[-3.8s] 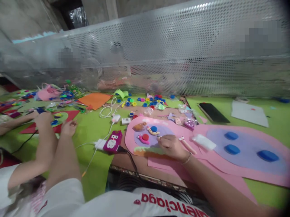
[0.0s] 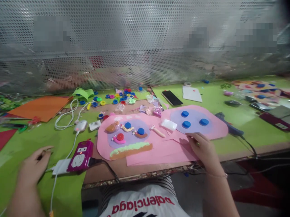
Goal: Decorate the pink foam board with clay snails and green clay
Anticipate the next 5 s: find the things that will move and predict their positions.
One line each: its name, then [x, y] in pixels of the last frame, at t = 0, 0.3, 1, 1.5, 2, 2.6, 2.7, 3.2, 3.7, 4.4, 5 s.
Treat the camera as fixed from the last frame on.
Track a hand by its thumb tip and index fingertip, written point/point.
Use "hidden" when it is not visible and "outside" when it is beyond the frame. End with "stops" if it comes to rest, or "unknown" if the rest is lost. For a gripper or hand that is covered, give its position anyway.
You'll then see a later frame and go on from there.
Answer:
small bag of tan clay: [112, 128] [112, 128] [112, 128] [112, 128] [112, 128] [115, 126] [115, 125] [123, 125] [129, 130] [136, 116] [135, 116]
small bag of green clay: hidden hidden hidden hidden hidden [33, 149] [33, 149] [33, 149] [33, 149] [42, 144] [125, 132]
left hand: [51, 152]/[52, 149] [55, 153]/[58, 151] [54, 153]/[58, 151] [53, 154]/[56, 153] [50, 153]/[53, 148] [116, 131]/[116, 124] [116, 128]/[115, 125] [131, 132]/[125, 128] [134, 136]/[129, 133] [52, 144]/[51, 140] [134, 129]/[128, 127]
right hand: [190, 138]/[186, 136] [189, 139]/[186, 136] [185, 142]/[183, 138] [183, 139]/[181, 136] [181, 139]/[179, 138] [181, 140]/[179, 139] [183, 139]/[178, 136] [136, 135]/[124, 125] [134, 135]/[130, 128] [142, 110]/[140, 110] [143, 128]/[137, 127]

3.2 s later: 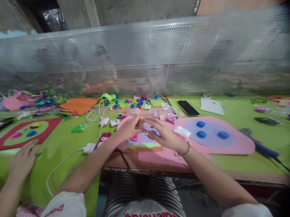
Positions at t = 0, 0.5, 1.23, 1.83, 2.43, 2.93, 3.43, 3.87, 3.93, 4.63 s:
small bag of tan clay: [139, 123] [144, 128] [150, 119] stops
small bag of green clay: [79, 128] [79, 128] [80, 127] [142, 125] [144, 128] [144, 128] [146, 132] [146, 138] stops
left hand: [146, 129]/[140, 125] [147, 134]/[143, 131] [85, 130]/[84, 127] [148, 128]/[142, 126] [149, 132]/[145, 134] [148, 131]/[141, 139] [150, 134]/[150, 134] [150, 131]/[150, 137] [150, 130]/[151, 137] [152, 133]/[147, 141]
right hand: [150, 131]/[142, 120] [148, 131]/[145, 125] [156, 114]/[154, 114] [156, 127]/[151, 126] [152, 132]/[148, 128] [149, 130]/[146, 129] [149, 133]/[148, 132] [149, 134]/[147, 134] [149, 133]/[147, 133] [152, 135]/[150, 136]

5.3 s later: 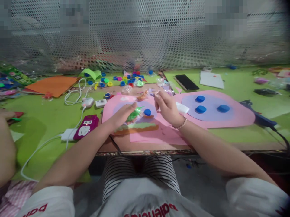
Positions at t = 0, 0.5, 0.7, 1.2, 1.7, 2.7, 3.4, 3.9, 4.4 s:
small bag of green clay: [135, 115] [136, 117] [138, 118] [138, 119] [168, 180] [162, 167] [163, 168] [163, 169] [163, 170]
left hand: [136, 103]/[135, 119] [140, 105]/[136, 122] [143, 107]/[138, 121] [142, 109]/[137, 121] [174, 209]/[163, 174] [171, 188]/[158, 166] [171, 190]/[157, 166] [170, 189]/[158, 165] [170, 191]/[159, 166]
right hand: [157, 96]/[157, 106] [147, 105]/[151, 114] [144, 109]/[149, 116] [161, 85]/[161, 94] [144, 103]/[147, 107] [137, 120]/[136, 119] [138, 118]/[135, 116] [137, 119]/[136, 115] [137, 122]/[134, 120]

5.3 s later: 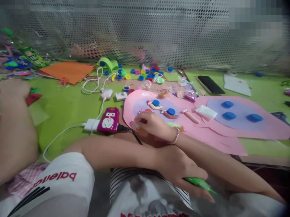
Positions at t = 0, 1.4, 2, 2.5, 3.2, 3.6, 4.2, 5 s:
left hand: [209, 204]/[195, 181] [213, 209]/[193, 181] [212, 208]/[193, 182] [211, 209]/[193, 182] [213, 212]/[191, 180] [210, 208]/[191, 182] [210, 206]/[192, 181] [208, 209]/[190, 182]
right hand: [143, 122]/[136, 123] [148, 124]/[137, 122] [147, 125]/[137, 125] [141, 129]/[133, 125] [147, 125]/[136, 119] [143, 133]/[135, 120] [154, 114]/[138, 108] [147, 126]/[136, 116]

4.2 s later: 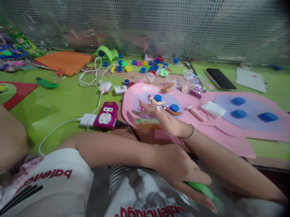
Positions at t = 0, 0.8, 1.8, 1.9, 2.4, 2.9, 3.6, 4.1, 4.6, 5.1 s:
small bag of green clay: [202, 189] [200, 190] [199, 198] [199, 198] [198, 198] [197, 199] [198, 200] [199, 200] [200, 201] [200, 203]
left hand: [211, 212]/[193, 182] [209, 214]/[191, 184] outside/[192, 189] outside/[191, 189] outside/[187, 187] outside/[186, 189] outside/[186, 189] outside/[190, 191] stops
right hand: [155, 111]/[137, 104] [147, 123]/[135, 113] [138, 117]/[135, 102] [138, 117]/[135, 103] [141, 123]/[136, 117] [140, 125]/[136, 121] [140, 126]/[138, 123] [142, 124]/[136, 123] [139, 129]/[138, 125] [138, 133]/[137, 125]

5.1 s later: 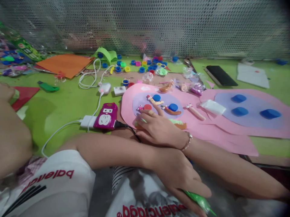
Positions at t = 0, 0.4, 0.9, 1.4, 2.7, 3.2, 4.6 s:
small bag of green clay: [200, 202] [197, 169] [181, 124] [180, 125] [196, 162] [198, 178] [201, 181]
left hand: outside/[188, 191] [215, 190]/[202, 180] [196, 127]/[184, 130] [196, 126]/[186, 131] [213, 176]/[199, 164] [213, 199]/[196, 178] [214, 203]/[198, 180]
right hand: [137, 133]/[136, 125] [160, 112]/[150, 115] [200, 122]/[192, 125] [188, 120]/[188, 125] [171, 117]/[169, 119] [151, 121]/[143, 124] [146, 121]/[145, 123]

